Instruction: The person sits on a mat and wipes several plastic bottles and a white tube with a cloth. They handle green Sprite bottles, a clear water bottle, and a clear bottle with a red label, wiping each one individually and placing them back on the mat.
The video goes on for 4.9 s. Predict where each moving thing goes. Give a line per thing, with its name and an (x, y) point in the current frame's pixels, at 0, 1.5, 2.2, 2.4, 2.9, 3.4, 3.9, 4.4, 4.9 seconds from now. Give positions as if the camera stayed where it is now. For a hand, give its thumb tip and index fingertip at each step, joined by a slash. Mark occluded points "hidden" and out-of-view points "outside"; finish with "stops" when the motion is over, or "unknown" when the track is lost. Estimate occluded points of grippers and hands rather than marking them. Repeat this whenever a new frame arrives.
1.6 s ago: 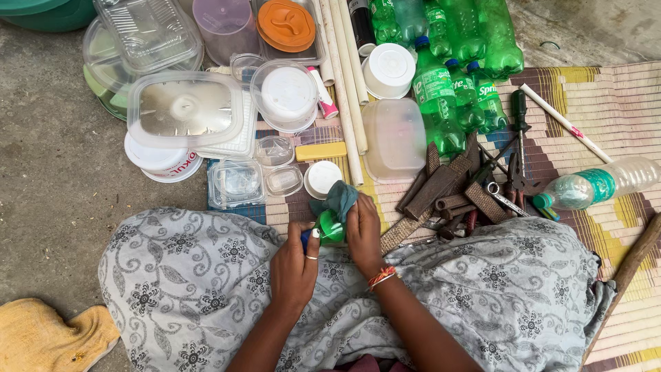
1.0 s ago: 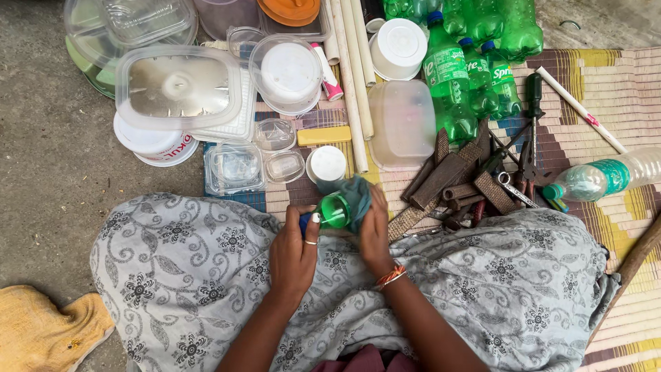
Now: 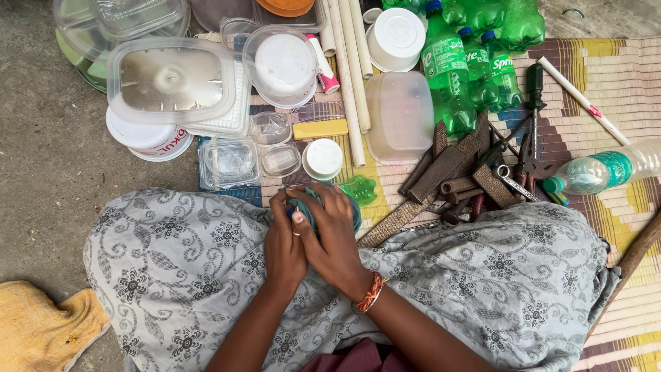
small green Sprite bottle: (339, 200) (339, 211) (336, 213) (333, 212) (333, 213) (347, 215) (324, 212) (335, 206) (335, 200)
teal cloth: (322, 207) (315, 197) (321, 211) (349, 196) (314, 213) (368, 190) (336, 198) (381, 195) (386, 183)
left hand: (301, 209)/(292, 190) (317, 210)/(298, 211) (316, 216)/(303, 213) (312, 211)/(298, 203) (304, 213)/(296, 210) (328, 233)/(327, 203) (305, 216)/(297, 185) (283, 202)/(301, 203) (269, 200)/(290, 200)
right hand: (302, 219)/(298, 196) (336, 192)/(330, 198) (336, 210)/(325, 196) (367, 191)/(357, 184) (323, 211)/(314, 195) (381, 181)/(372, 178) (353, 194)/(344, 185) (381, 172)/(371, 172) (384, 145)/(375, 157)

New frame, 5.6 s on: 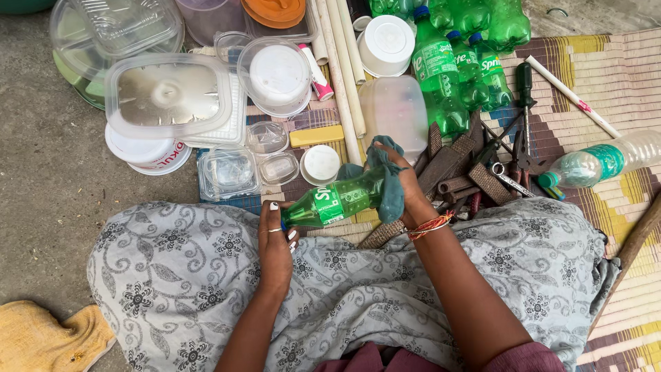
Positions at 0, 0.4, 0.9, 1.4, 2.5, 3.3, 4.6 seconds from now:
small green Sprite bottle: (337, 202) (355, 200) hidden hidden (373, 205) (369, 202) (355, 208)
teal cloth: (387, 180) (408, 177) (364, 177) (347, 191) (387, 159) (389, 162) (372, 174)
left hand: (273, 208)/(291, 210) (302, 209)/(303, 205) (364, 230)/(355, 190) (368, 224)/(356, 198) (375, 221)/(360, 185) (366, 229)/(361, 187) (366, 229)/(351, 198)
right hand: (378, 142)/(368, 157) (384, 183)/(385, 165) (353, 184)/(368, 171) (343, 207)/(363, 171) (372, 138)/(392, 159) (370, 160)/(383, 168) (354, 169)/(363, 183)

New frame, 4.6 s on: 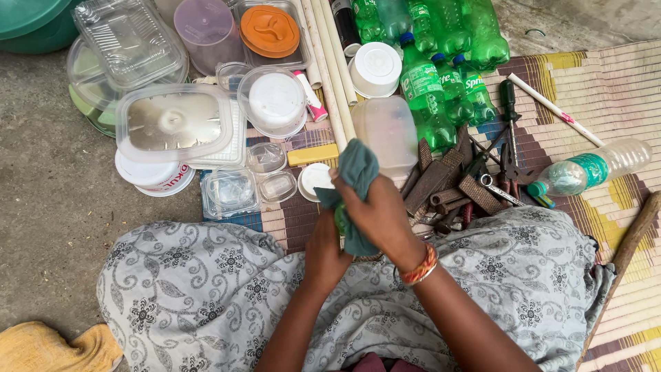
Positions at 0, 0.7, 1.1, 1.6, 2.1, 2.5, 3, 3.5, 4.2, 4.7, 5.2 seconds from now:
small green Sprite bottle: (342, 219) (337, 217) (320, 225) (301, 234) (296, 232) (313, 241) (304, 235) (303, 227) (298, 225) (311, 213) (306, 222)
teal cloth: (355, 186) (362, 178) (333, 225) (325, 233) (343, 235) (367, 241) (352, 225) (356, 220) (343, 223) (376, 174) (358, 202)
left hand: (355, 240)/(339, 210) (348, 242)/(330, 203) (309, 265)/(297, 199) (287, 224)/(283, 217) (255, 221)/(269, 219) (278, 227)/(282, 221) (268, 218)/(268, 213) (257, 214)/(269, 212) (253, 216)/(264, 214) (271, 214)/(272, 211) (261, 215)/(264, 210)
right hand: (338, 182)/(348, 195) (340, 170)/(342, 184) (312, 218)/(311, 222) (307, 243)/(305, 226) (334, 235)/(330, 213) (330, 219)/(335, 236) (339, 210)/(348, 218) (353, 211)/(346, 201) (340, 223)/(335, 201) (362, 157)/(362, 161) (341, 238)/(341, 193)

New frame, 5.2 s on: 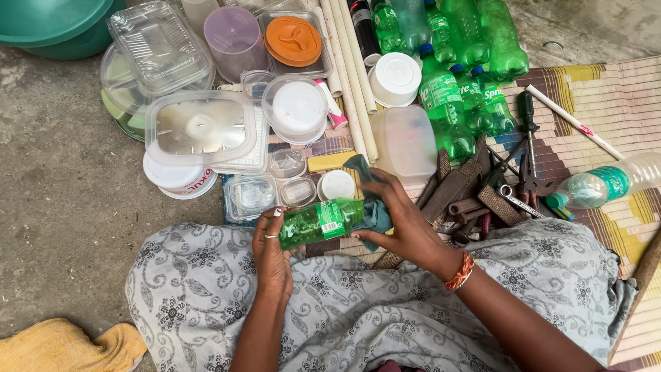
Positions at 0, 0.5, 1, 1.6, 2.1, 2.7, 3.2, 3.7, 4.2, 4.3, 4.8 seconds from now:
small green Sprite bottle: (322, 221) (328, 236) (324, 242) (314, 219) (327, 242) (327, 246) (329, 228) (327, 203) (332, 206) (339, 199) (400, 152)
teal cloth: (374, 202) (392, 246) (387, 260) (384, 197) (353, 227) (351, 206) (343, 199) (332, 230) (360, 236) (366, 232) (426, 196)
left hand: (278, 214)/(281, 210) (296, 220)/(297, 216) (287, 217)/(293, 222) (268, 216)/(279, 216) (306, 230)/(328, 244) (301, 224)/(335, 244) (299, 218)/(325, 250) (301, 224)/(321, 227) (301, 160)/(323, 167) (312, 155)/(330, 164) (352, 103)/(369, 117)
right hand: (356, 236)/(357, 193) (375, 260)/(380, 256) (368, 270)/(371, 256) (357, 222)/(376, 169) (329, 236)/(336, 219) (339, 190)/(339, 188) (328, 192)/(333, 187) (309, 238)/(324, 204) (342, 249)/(327, 222) (350, 244)/(334, 219) (400, 190)/(402, 171)

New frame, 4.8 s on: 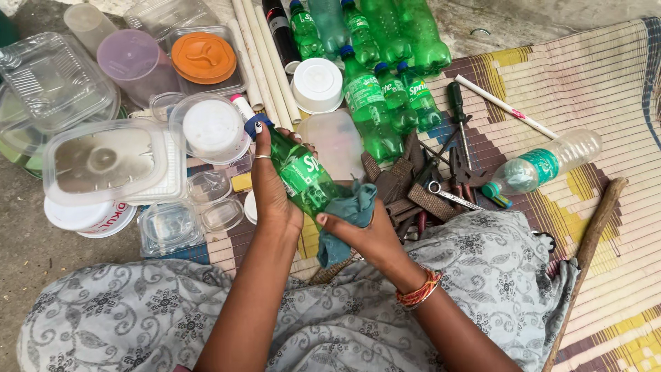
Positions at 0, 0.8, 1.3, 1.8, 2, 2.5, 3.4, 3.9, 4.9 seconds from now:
small green Sprite bottle: (305, 178) (433, 118) (462, 101) (458, 101) (461, 105) (461, 105) (461, 105) (456, 101) (457, 117)
teal cloth: (347, 217) (484, 145) (479, 125) (475, 124) (492, 132) (474, 126) (496, 118) (462, 126) (506, 117)
white tube with pink mark: (506, 107) (506, 107) (506, 107) (506, 107) (506, 107) (506, 107) (506, 107) (506, 107) (532, 121)
dark-handled screwdriver: (459, 117) (459, 117) (459, 117) (459, 117) (459, 117) (465, 92) (513, 93) (496, 141) (496, 141)
clear water bottle with teal label: (541, 165) (541, 165) (541, 165) (541, 165) (541, 165) (541, 165) (589, 183) (595, 184) (578, 199)
left hand: (259, 127)/(283, 139) (402, 83)/(397, 90) (437, 153)/(435, 115) (434, 152)/(437, 113) (442, 151)/(441, 120) (456, 162)/(443, 152) (455, 153)/(452, 122) (438, 155)/(438, 123) (455, 150)/(464, 109)
right hand: (318, 214)/(323, 191) (452, 148)/(455, 131) (459, 131)/(479, 114) (458, 127)/(471, 119) (475, 136)/(488, 142) (456, 139)/(478, 144) (474, 129)/(501, 117) (459, 144)/(471, 108) (502, 129)/(517, 105)

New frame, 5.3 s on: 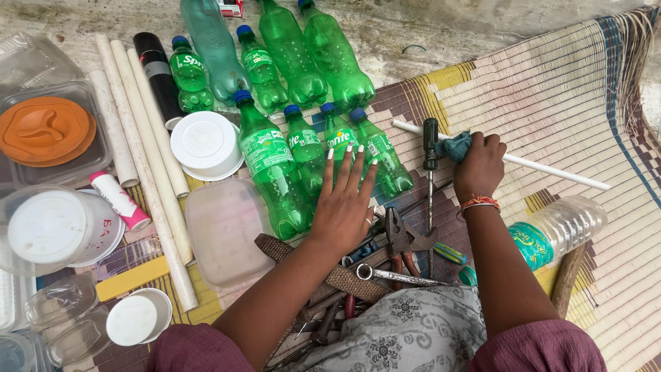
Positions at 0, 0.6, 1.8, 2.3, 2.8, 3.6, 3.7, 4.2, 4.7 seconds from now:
teal cloth: (455, 147) (411, 159) (212, 274) (261, 200) (230, 212) (232, 228) (247, 211) (283, 176) (285, 178)
white tube with pink mark: (500, 155) (451, 229) hidden hidden hidden hidden hidden hidden hidden
left hand: (370, 210)/(372, 162) (329, 229)/(332, 176) (177, 366)/(183, 356) outside outside outside outside outside outside
right hand: (467, 162)/(473, 144) (427, 168)/(423, 142) (210, 247)/(197, 257) (264, 169)/(254, 179) (233, 186)/(221, 192) (235, 200)/(222, 212) (256, 181)/(243, 191) (303, 147)/(284, 166) (279, 139)/(272, 145)

